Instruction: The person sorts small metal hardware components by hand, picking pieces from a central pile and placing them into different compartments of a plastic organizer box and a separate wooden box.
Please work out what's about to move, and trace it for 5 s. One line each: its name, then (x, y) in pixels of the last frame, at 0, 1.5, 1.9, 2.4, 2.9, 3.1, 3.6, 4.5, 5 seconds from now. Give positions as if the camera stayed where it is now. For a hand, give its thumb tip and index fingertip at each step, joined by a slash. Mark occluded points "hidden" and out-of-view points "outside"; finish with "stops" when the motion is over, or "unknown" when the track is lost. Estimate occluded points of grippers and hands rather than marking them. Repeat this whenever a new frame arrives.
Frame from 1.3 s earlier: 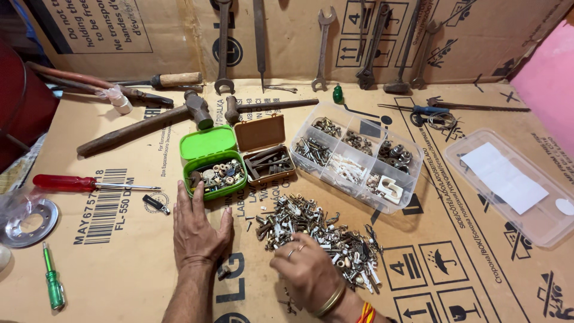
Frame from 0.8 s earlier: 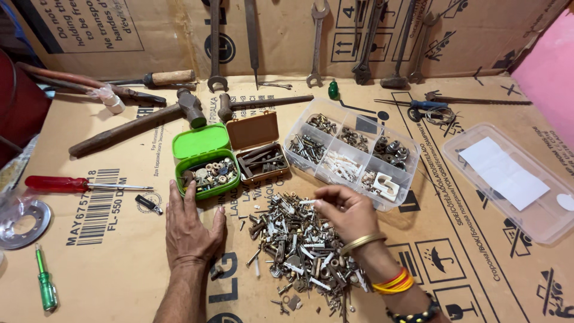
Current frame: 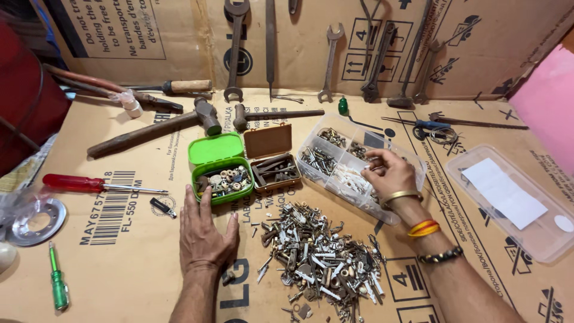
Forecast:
right hand: (364, 173)/(368, 157) (343, 210)/(335, 201) (375, 190)/(376, 180) (364, 184)/(365, 174) (307, 216)/(307, 204) (310, 221)/(303, 208) (337, 210)/(333, 203) (363, 147)/(364, 143) (365, 147)/(367, 141)

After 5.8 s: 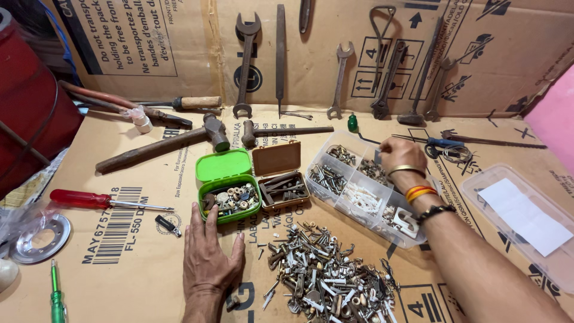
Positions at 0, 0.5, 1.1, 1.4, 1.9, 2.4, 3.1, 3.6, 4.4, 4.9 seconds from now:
small white plastic clip: hidden hidden hidden hidden (338, 239) (404, 210) hidden hidden hidden hidden
right hand: (381, 154)/(380, 149) (373, 227)/(367, 222) (338, 242)/(331, 233) (344, 246)/(338, 238) (342, 239)/(336, 233) (404, 214)/(406, 205) (341, 249)/(331, 245) (383, 214)/(378, 203) (347, 247)/(339, 238) (332, 252)/(327, 249)

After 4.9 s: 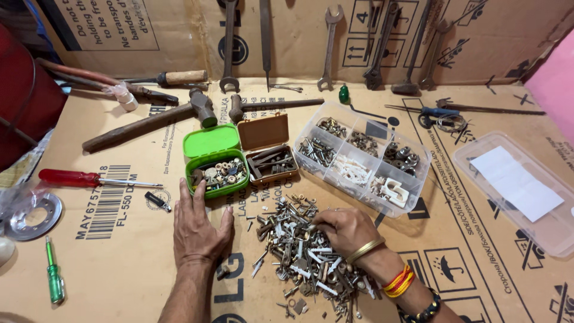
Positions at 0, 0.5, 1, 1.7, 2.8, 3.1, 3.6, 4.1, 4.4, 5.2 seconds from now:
small metal screw: hidden hidden hidden hidden hidden (265, 222) (343, 120) hidden hidden hidden
left hand: (229, 210)/(199, 181) (231, 210)/(203, 181) (231, 210)/(202, 181) (232, 211)/(203, 182) (231, 210)/(201, 181) (230, 210)/(200, 181) (230, 212)/(200, 183) (228, 211)/(197, 181) (225, 210)/(179, 180) (227, 211)/(183, 180)
right hand: (320, 225)/(315, 222) (337, 156)/(337, 150) (314, 192)/(307, 184) (318, 215)/(311, 211) (272, 224)/(263, 226) (279, 229)/(268, 224) (344, 124)/(343, 116) (278, 285)/(268, 276) (253, 214)/(248, 197) (277, 230)/(263, 234)

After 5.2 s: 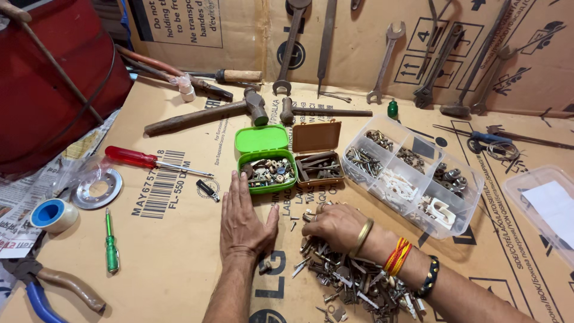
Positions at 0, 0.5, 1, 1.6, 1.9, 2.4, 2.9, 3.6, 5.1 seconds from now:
right hand: (322, 233)/(308, 235) (387, 155)/(383, 143) (371, 138)/(366, 129) (311, 264)/(304, 259) (362, 179)/(359, 169) (375, 136)/(374, 127) (312, 263)/(304, 260) (392, 141)/(388, 131) (362, 233)/(356, 220)

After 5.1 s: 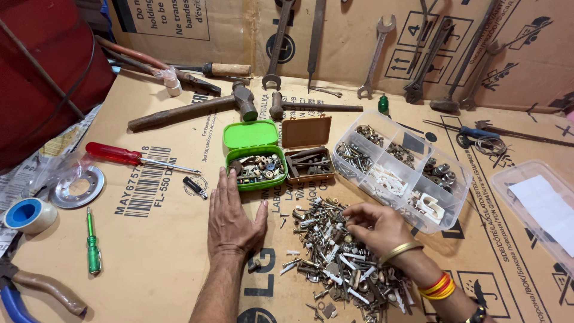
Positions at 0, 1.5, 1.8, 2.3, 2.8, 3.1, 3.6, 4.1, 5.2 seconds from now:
right hand: (351, 228)/(345, 215) (324, 247)/(322, 237) (332, 245)/(331, 240) (383, 172)/(382, 168) (384, 136)/(382, 133) (371, 166)/(366, 159) (340, 236)/(333, 229) (365, 216)/(363, 215) (410, 146)/(400, 145)

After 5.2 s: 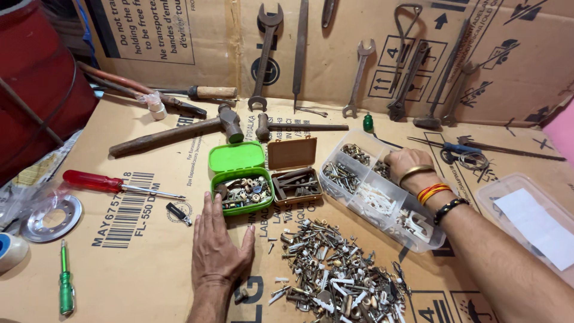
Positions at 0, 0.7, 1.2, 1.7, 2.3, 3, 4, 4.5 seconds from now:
right hand: (396, 164)/(386, 163) (390, 149)/(386, 143) (356, 225)/(350, 220) (361, 263)/(351, 253) (398, 213)/(396, 206) (348, 280)/(342, 273) (326, 291)/(315, 289) (331, 266)/(322, 270)

